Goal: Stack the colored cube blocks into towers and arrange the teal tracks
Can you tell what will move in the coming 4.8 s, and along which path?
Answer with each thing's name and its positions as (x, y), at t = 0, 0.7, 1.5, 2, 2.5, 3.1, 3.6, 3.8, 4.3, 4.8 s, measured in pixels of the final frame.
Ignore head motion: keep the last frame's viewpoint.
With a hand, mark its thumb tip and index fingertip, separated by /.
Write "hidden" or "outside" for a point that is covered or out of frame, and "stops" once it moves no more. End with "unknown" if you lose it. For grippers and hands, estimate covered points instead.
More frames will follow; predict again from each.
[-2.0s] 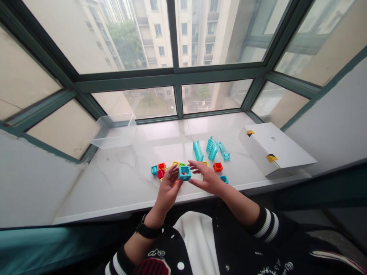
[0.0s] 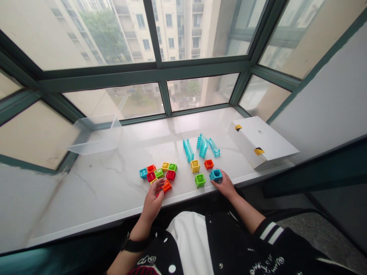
left hand: (165, 189)/(163, 180) (165, 189)/(164, 181) (160, 190)/(159, 182) (146, 184)/(148, 174) (145, 177)/(150, 169) (142, 181)/(148, 170) (143, 182)/(144, 171) (163, 188)/(162, 178) (167, 191)/(170, 182) (163, 186)/(161, 176)
right hand: (212, 180)/(217, 169) (212, 180)/(215, 172) (214, 183)/(218, 169) (222, 165)/(219, 159) (189, 179)/(185, 177) (190, 182)/(186, 182) (189, 184)/(185, 185) stops

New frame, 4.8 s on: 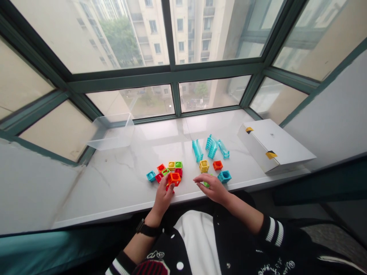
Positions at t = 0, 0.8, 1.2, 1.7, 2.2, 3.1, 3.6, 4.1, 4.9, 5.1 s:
orange cube block: (174, 180) (189, 180) (199, 172) (234, 157) (220, 160) (217, 163) stops
left hand: (172, 183)/(171, 173) (189, 188)/(184, 174) (193, 187)/(188, 170) (179, 178)/(177, 170) stops
right hand: (198, 183)/(193, 181) (194, 183)/(190, 172) (199, 180)/(198, 161) (230, 162)/(234, 150) (219, 166)/(219, 156) (217, 167)/(218, 162) (216, 167)/(215, 161) (217, 168)/(216, 162) (220, 164)/(222, 156) (224, 169)/(226, 166)

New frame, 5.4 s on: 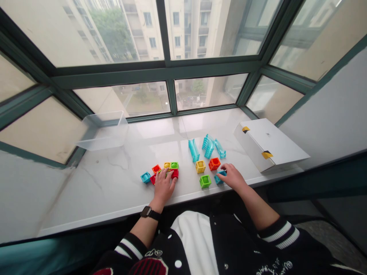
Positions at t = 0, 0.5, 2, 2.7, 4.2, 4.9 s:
red cube block: (175, 174) (175, 174) (175, 174) (175, 174) (174, 179) (177, 184)
right hand: (219, 174)/(221, 171) (219, 174)/(221, 171) (218, 169)/(215, 164) (218, 169)/(216, 164) (178, 183)/(175, 180) (177, 191)/(179, 183)

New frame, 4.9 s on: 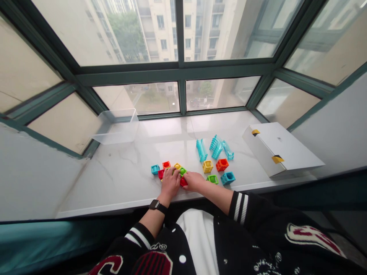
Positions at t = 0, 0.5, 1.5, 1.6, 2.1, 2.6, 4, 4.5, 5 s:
red cube block: (183, 181) (195, 169) (203, 174) (204, 174) (248, 154) (236, 164) stops
left hand: (179, 175)/(181, 172) (176, 177)/(180, 173) (198, 182)/(195, 173) (199, 182)/(196, 172) (169, 179)/(169, 175) (163, 181)/(163, 178) (160, 183)/(161, 180) (161, 185)/(162, 182) (160, 186)/(161, 182)
right hand: (184, 188)/(185, 181) (200, 175)/(197, 167) (200, 184)/(198, 165) (200, 183)/(200, 165) (241, 158)/(248, 149) (232, 168)/(236, 162) (232, 179)/(239, 169) stops

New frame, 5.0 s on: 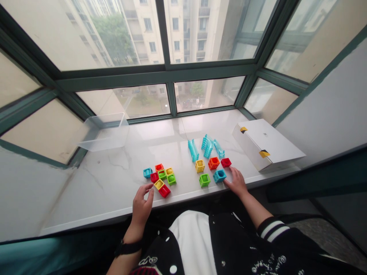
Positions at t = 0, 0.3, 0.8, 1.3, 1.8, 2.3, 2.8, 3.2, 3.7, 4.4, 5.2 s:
red cube block: (165, 191) (165, 191) (165, 190) (166, 190) (162, 186) (185, 182) (188, 176) (199, 167) (234, 156) (229, 158) (228, 160)
left hand: (153, 189)/(153, 185) (156, 193)/(159, 185) (167, 193)/(167, 193) (164, 189)/(164, 190) (158, 183)/(157, 186) (179, 177)/(178, 179) (188, 183)/(182, 169) (198, 176)/(193, 165) (182, 175)/(182, 170) (161, 183)/(160, 180) (160, 184)/(160, 181)
right hand: (225, 178)/(229, 167) (235, 171)/(236, 163) (222, 163)/(220, 155) (211, 170)/(208, 163) (207, 175)/(203, 166) (187, 187)/(183, 170) (191, 181)/(187, 167) (196, 178)/(198, 159) (228, 163)/(235, 152) (225, 164)/(229, 155) (222, 164)/(228, 159)

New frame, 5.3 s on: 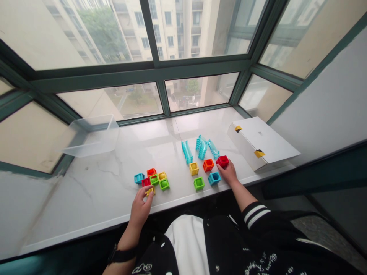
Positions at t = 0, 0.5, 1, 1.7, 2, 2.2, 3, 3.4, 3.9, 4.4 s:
yellow cube block: (149, 192) (149, 192) (149, 192) (149, 192) (149, 192) (149, 192) (148, 191) (146, 195) (157, 186) (186, 176)
left hand: (152, 192)/(153, 187) (153, 192)/(153, 188) (151, 193)/(152, 189) (150, 195)/(148, 188) (150, 196)/(149, 187) (152, 194)/(150, 186) (153, 191)/(152, 189) (149, 193)/(149, 188) (154, 184)/(157, 176) (186, 178)/(184, 169)
right hand: (218, 165)/(223, 160) (218, 165)/(222, 160) (218, 165)/(222, 161) (219, 169)/(225, 158) (233, 171)/(237, 162) (244, 166)/(250, 157) (228, 161)/(231, 151) (227, 163)/(229, 153) (205, 173)/(201, 165) (191, 180)/(187, 169)

